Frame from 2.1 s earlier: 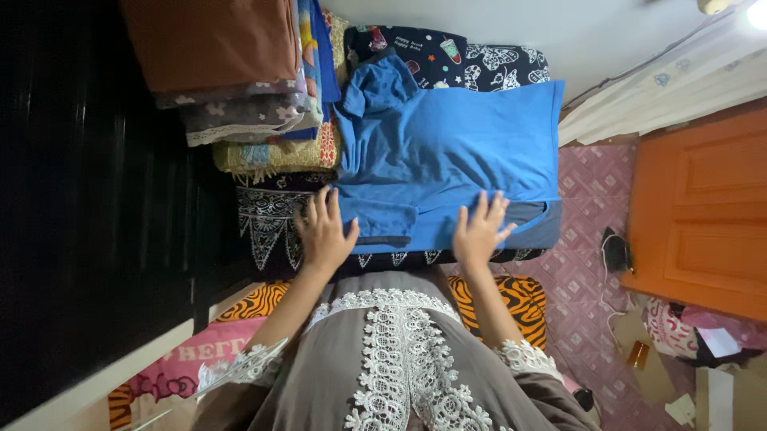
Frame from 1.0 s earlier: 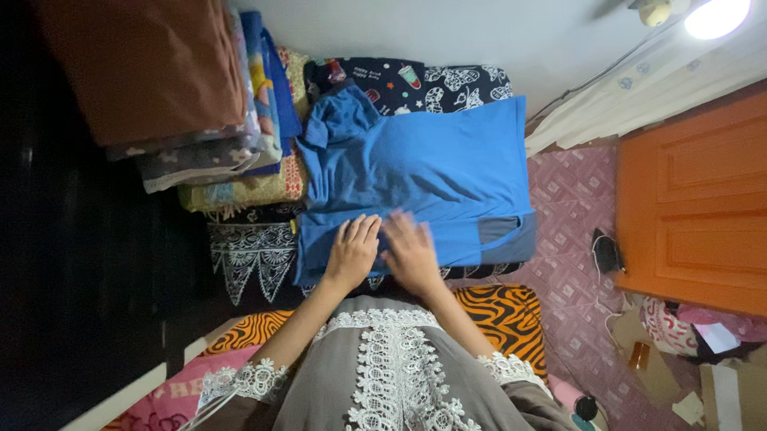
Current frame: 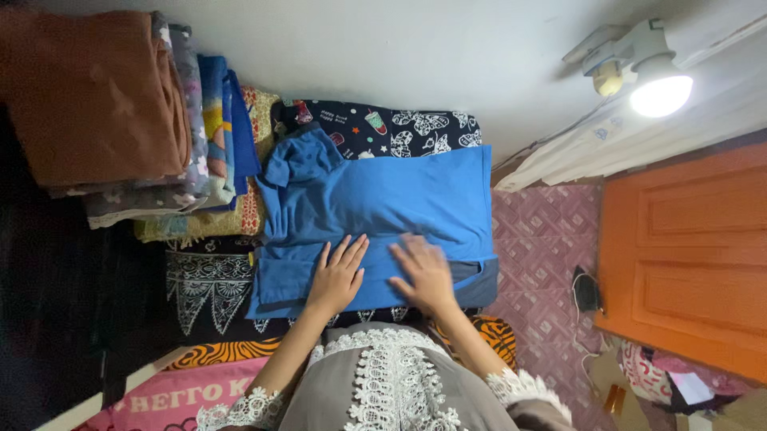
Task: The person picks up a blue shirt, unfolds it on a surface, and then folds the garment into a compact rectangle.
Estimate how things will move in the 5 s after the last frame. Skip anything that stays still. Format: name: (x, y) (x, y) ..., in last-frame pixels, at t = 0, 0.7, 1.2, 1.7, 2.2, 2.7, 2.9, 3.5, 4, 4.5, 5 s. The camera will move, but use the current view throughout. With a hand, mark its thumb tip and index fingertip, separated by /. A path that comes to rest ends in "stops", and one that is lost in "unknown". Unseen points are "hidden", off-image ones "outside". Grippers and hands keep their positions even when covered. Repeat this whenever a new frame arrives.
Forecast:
blue shirt with grey panel: (374, 232) (374, 232) (374, 232) (374, 232) (380, 224) (371, 238) (364, 248) (363, 288) (363, 292) (362, 286) (357, 283)
left hand: (362, 271)/(365, 240) (352, 273)/(357, 241) (283, 273)/(271, 256) (287, 220)/(289, 209) (300, 144)/(286, 132) (282, 214)/(271, 201) (267, 279)/(257, 272) (238, 346)/(244, 338) (246, 283)/(235, 287) (233, 254)/(232, 259) (230, 256)/(212, 251)
right hand: (391, 279)/(394, 243) (357, 292)/(353, 255) (464, 264)/(479, 244) (481, 204)/(492, 192) (476, 160)/(484, 161) (513, 199)/(513, 190) (519, 252)/(517, 244) (497, 318)/(496, 309) (483, 287)/(489, 282) (470, 243)/(479, 241) (482, 239)/(482, 235)

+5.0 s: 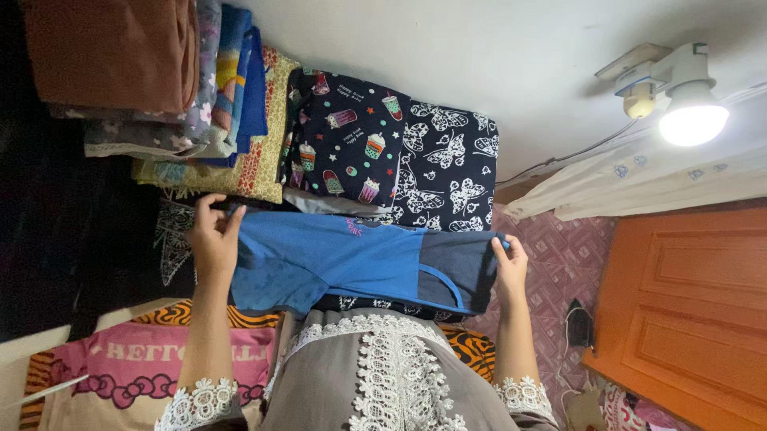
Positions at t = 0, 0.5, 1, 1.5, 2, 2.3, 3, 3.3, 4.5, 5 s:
blue shirt with grey panel: (364, 260) (363, 268) (363, 261) (368, 263) (367, 274) (368, 273) (365, 255) (372, 244) stops
left hand: (243, 211)/(226, 202) (234, 235)/(229, 229) (228, 204)/(221, 212) (245, 260)/(235, 269) (227, 271)/(216, 278) (250, 247)/(238, 247) (231, 214)/(229, 225) (253, 190)/(240, 200) (302, 235)/(286, 195) (302, 234)/(287, 195)
right hand: (494, 241)/(495, 237) (502, 248)/(505, 241) (498, 235)/(502, 230) (486, 280)/(496, 291) (491, 291)/(504, 294) (486, 280)/(509, 272) (510, 230)/(515, 232) (502, 213)/(511, 217) (446, 226)/(475, 215) (387, 252)/(404, 221)

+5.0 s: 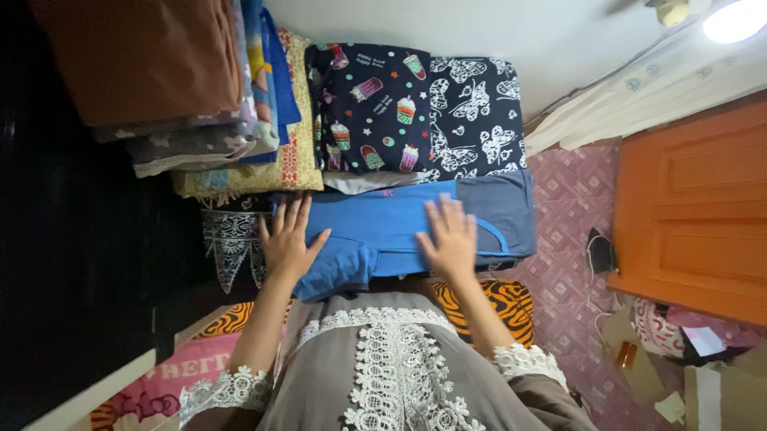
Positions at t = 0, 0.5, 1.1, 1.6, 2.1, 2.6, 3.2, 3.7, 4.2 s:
left hand: (329, 231)/(306, 193) (375, 230)/(372, 206) (398, 246)/(393, 210) (399, 252)/(395, 216) (399, 250)/(395, 214) (396, 250)/(391, 213) (390, 240)/(381, 203) (311, 230)/(295, 200) (313, 230)/(297, 201)
right hand: (417, 234)/(430, 200) (438, 225)/(453, 200) (513, 182)/(512, 177) (528, 184)/(528, 189) (441, 233)/(439, 209) (511, 210)/(520, 189) (423, 227)/(429, 194) (466, 200)/(489, 182) (383, 230)/(387, 196)

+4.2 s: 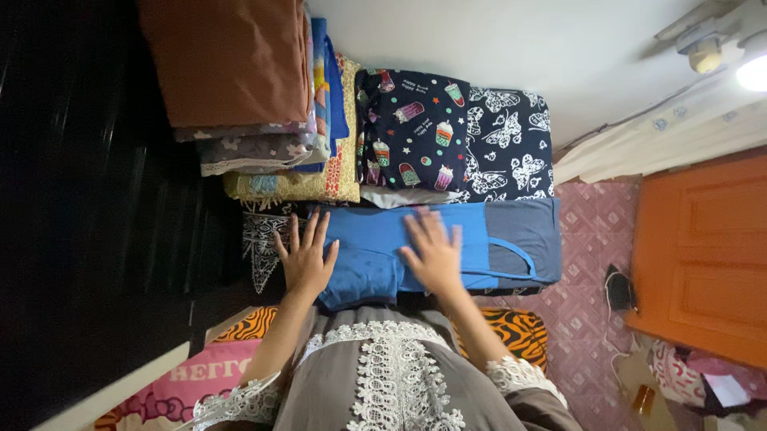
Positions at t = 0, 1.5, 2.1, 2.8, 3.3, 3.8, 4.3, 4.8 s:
left hand: (336, 243)/(325, 213) (391, 254)/(390, 220) stops
right hand: (404, 249)/(411, 216) (404, 253)/(406, 221) (512, 218)/(542, 208) (513, 237)/(537, 218) (394, 264)/(394, 233) (529, 227)/(554, 215) (407, 251)/(414, 218) (524, 218)/(555, 209)

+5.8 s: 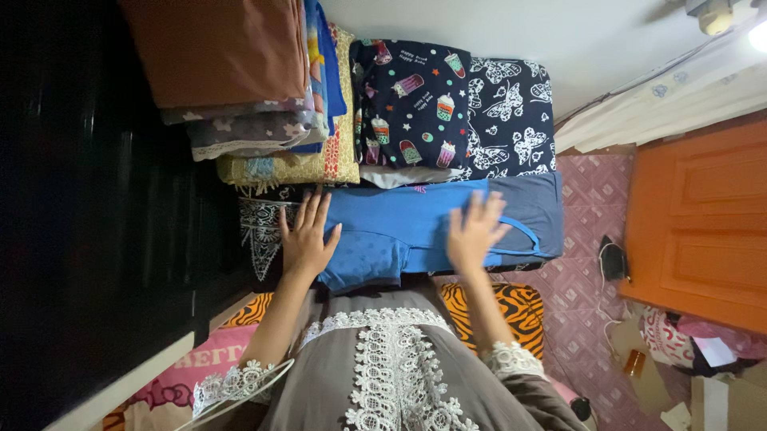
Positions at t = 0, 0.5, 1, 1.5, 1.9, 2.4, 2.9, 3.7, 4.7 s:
left hand: (339, 226)/(325, 192) (338, 227)/(325, 193) (338, 226)/(324, 192) (339, 227)/(327, 193) (352, 228)/(346, 202) (337, 225)/(320, 192) (338, 224)/(320, 191) (409, 233)/(413, 204) (398, 243)/(398, 213)
right hand: (453, 211)/(478, 190) (471, 220)/(494, 191) (434, 219)/(451, 190) (523, 194)/(547, 174) (410, 217)/(424, 192) (483, 210)/(505, 187) (374, 255)/(372, 223) (413, 243)/(417, 211) (435, 251)/(433, 216)

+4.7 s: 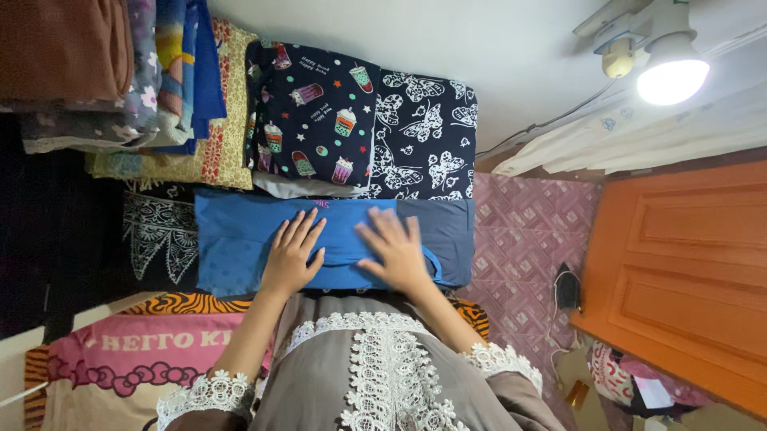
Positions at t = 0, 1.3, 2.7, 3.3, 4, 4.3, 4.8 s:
left hand: (322, 249)/(323, 219) (324, 249)/(323, 220) (262, 228)/(251, 194) (263, 228)/(256, 201) (327, 243)/(325, 217) (344, 232)/(342, 199) (341, 234)/(340, 202)
right hand: (361, 259)/(360, 224) (437, 224)/(461, 201) (329, 240)/(339, 210) (317, 257)/(323, 224) (448, 224)/(477, 210) (354, 248)/(356, 213) (440, 207)/(469, 192)

